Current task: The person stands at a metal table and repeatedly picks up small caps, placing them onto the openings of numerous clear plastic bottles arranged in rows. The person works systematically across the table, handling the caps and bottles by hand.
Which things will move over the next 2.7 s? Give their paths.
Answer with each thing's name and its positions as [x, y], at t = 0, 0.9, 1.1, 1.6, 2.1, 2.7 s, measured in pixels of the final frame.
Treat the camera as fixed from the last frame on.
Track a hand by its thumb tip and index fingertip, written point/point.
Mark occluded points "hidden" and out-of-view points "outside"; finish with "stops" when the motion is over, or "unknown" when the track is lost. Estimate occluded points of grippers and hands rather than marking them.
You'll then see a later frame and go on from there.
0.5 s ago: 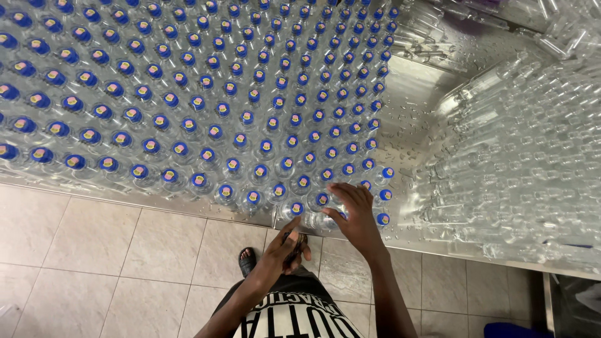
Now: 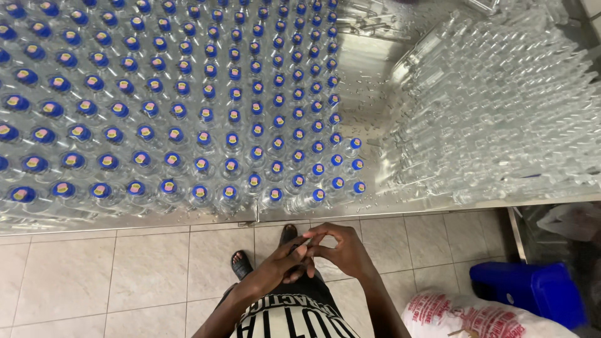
small strip of stickers: [303, 248] [306, 211] [314, 206] [328, 197] [365, 191] [338, 192]
left hand: [304, 246]/[317, 230] [305, 209]/[315, 201] [313, 202]/[322, 194] [326, 194]/[330, 186] [368, 187]/[377, 183] [341, 187]/[337, 177]
right hand: [306, 252]/[305, 235] [325, 173]/[322, 163] [319, 176]/[322, 167] [325, 180]/[320, 160] [367, 191]/[362, 180] [347, 156]/[337, 150]

